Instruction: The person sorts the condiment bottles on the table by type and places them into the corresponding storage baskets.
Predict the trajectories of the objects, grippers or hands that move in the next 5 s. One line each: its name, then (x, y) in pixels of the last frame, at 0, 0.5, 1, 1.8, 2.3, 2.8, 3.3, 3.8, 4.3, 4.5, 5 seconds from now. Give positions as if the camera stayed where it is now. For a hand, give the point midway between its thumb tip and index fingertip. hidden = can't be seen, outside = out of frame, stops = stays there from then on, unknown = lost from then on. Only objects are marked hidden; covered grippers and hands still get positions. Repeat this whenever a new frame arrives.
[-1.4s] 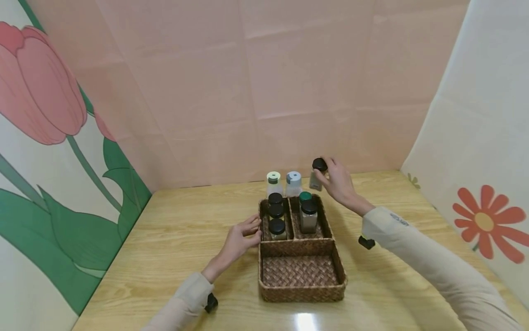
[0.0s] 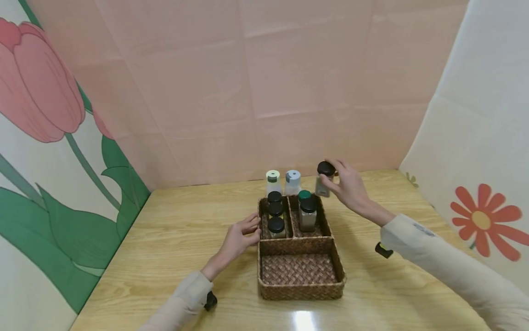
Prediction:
black-lidded glass spice jar: (324, 179) (325, 185) (329, 190) (328, 199) (322, 206) (317, 211) (314, 216) (312, 219) (311, 222) stops
right hand: (336, 168) (338, 173) (340, 178) (339, 187) (333, 193) (328, 199) (325, 206) (323, 212) (322, 215) (322, 216) (320, 221)

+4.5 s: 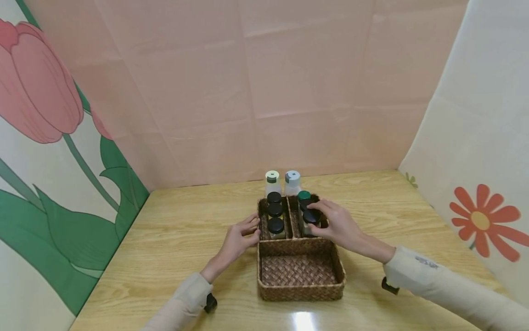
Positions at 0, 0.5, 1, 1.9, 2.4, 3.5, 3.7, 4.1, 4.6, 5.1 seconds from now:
right hand: (321, 216) (320, 222) (320, 222) (321, 221) (320, 218) (323, 213) (323, 211) (324, 211) (322, 205) (320, 197)

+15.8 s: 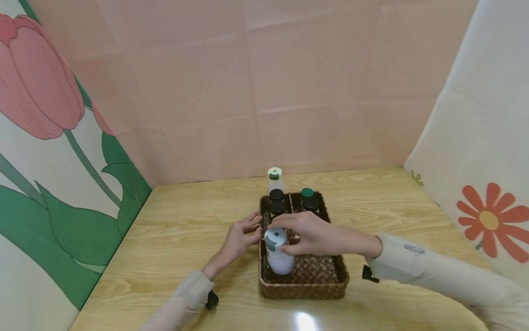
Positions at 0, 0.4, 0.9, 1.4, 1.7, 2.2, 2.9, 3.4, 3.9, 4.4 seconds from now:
right hand: (287, 239) (287, 244) (286, 249) (287, 251) (286, 251) (286, 251) (286, 250) (286, 241) (288, 223) (289, 207)

